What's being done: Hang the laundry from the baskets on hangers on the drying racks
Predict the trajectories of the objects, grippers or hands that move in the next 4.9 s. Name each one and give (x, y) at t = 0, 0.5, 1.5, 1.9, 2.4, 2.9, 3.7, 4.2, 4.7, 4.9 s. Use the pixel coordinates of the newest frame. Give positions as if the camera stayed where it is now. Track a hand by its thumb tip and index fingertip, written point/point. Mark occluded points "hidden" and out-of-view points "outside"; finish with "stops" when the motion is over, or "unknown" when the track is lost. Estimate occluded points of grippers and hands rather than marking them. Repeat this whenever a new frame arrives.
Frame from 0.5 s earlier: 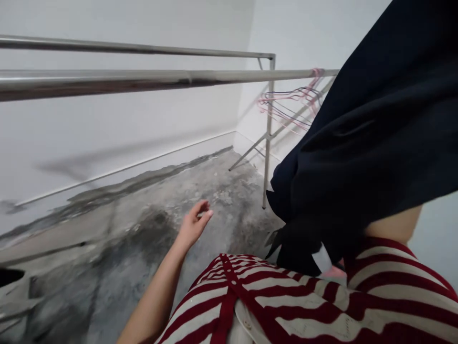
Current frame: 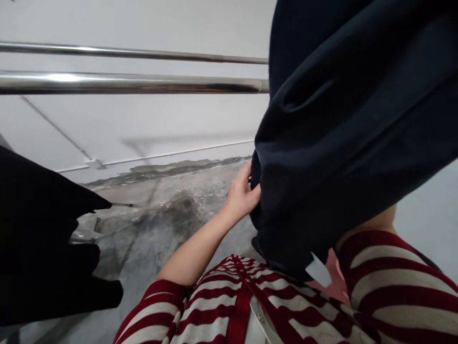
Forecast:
navy blue jacket: (343, 129) (240, 202) (211, 212) (241, 210) (249, 210) (264, 216) (248, 216) (240, 219) (233, 222) (223, 222)
light pink hanger: (356, 131) (356, 131) (356, 131) (356, 131) (356, 131) (356, 131) (361, 121) (360, 115) (304, 196) (293, 214)
left hand: (265, 181)/(263, 163) (164, 157)/(164, 144) (168, 175)/(170, 160) (207, 182)/(215, 165) (185, 195)/(186, 183) (209, 204)/(206, 206) (212, 204)/(214, 190) unknown

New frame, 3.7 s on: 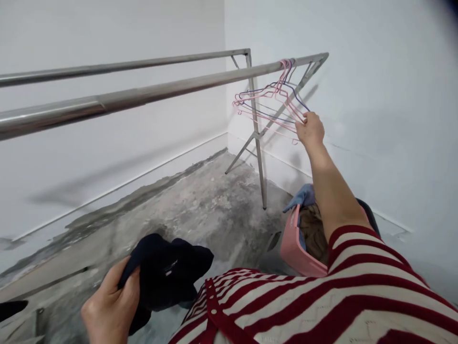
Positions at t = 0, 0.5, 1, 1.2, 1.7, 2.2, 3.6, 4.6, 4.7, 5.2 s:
navy blue jacket: (166, 272) (160, 277) (155, 282) (149, 279) (146, 258) (159, 294) (137, 291) (153, 276) (154, 284) (154, 291)
light pink hanger: (272, 107) (268, 102) (237, 208) (214, 253) (171, 283) (158, 297) (111, 279) (132, 276) (118, 284) (119, 294)
right hand: (297, 121)/(301, 116) (279, 116)/(276, 119) (245, 192)/(243, 191) (235, 222)/(232, 214) (180, 248)/(179, 245) (191, 256)/(189, 255) (198, 202)/(199, 201) (199, 231)/(198, 236) (197, 231)/(195, 236) (206, 241)/(197, 231)

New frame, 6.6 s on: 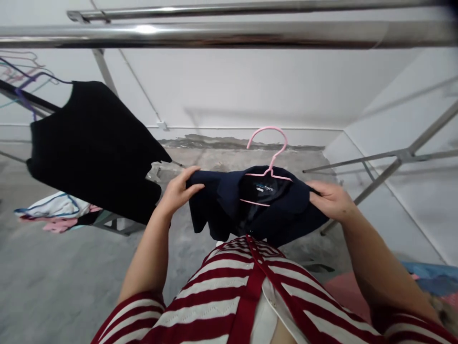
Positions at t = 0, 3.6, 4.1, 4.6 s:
navy blue jacket: (254, 205) (192, 174) stops
khaki shirt: hidden outside outside (361, 192)
left hand: (205, 184)/(201, 167) (284, 232)/(279, 229) (290, 230)/(286, 225) (297, 196)/(291, 190)
right hand: (298, 192)/(291, 189) outside unknown

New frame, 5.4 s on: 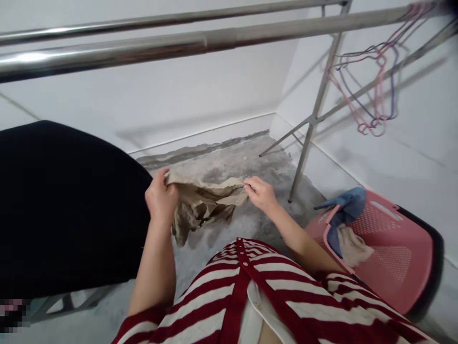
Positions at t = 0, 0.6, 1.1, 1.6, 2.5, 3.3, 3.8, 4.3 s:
khaki shirt: (204, 203) (243, 215) (232, 225) (218, 213) (235, 194) (232, 214) (218, 208) (212, 211)
pink hanger with green tip: (361, 86) (361, 86) hidden hidden (272, 199) (260, 195) (230, 185) (227, 192)
left hand: (171, 185)/(169, 170) (223, 202)/(222, 200) (218, 209)/(217, 205) (198, 194)/(197, 191) (250, 201)/(248, 196) (232, 193)/(227, 189) (206, 191)/(201, 189) (200, 199)/(197, 196)
right hand: (247, 186)/(241, 186) (317, 146)/(317, 138) unknown

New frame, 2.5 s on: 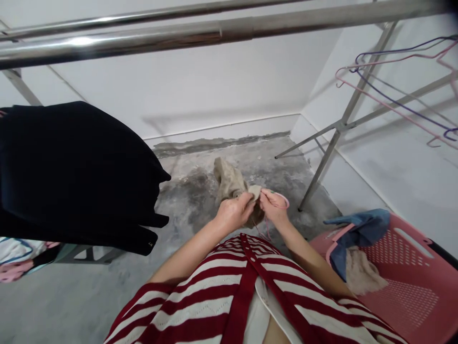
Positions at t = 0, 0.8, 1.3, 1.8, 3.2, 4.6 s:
khaki shirt: (235, 191) (223, 210) (212, 202) (209, 203) (216, 201) (237, 199)
pink hanger with green tip: (272, 203) (260, 196) (230, 180) (224, 187) (205, 183) (248, 179)
left hand: (248, 200)/(248, 195) (227, 189)/(225, 185) (203, 183)/(200, 179) (196, 188)/(194, 186) (190, 186)/(191, 181) (206, 193)/(198, 173)
right hand: (259, 194)/(254, 198) (265, 210)/(259, 199) (247, 190)/(248, 185) (229, 190)/(229, 191) (262, 182)/(263, 181) (281, 183)/(275, 184)

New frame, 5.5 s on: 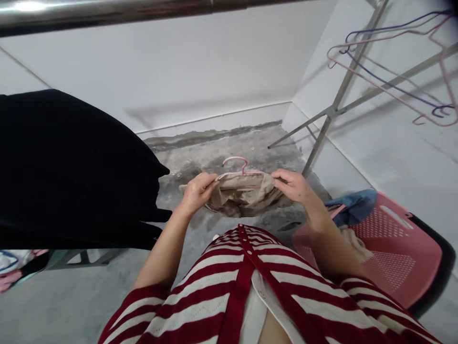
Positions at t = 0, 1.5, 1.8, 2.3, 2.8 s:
khaki shirt: (242, 194) (217, 173) (209, 170) (164, 153) (165, 172)
pink hanger with green tip: (243, 177) (171, 132) (123, 118) (48, 62) (58, 84)
left hand: (218, 182)/(221, 179) (159, 200)/(159, 195) (171, 216)/(173, 211) (161, 235)/(165, 229) (177, 235)/(182, 232)
right hand: (274, 181)/(268, 181) (200, 154)/(209, 154) (155, 160)/(166, 159) (65, 143)/(85, 145) (130, 205)/(134, 195)

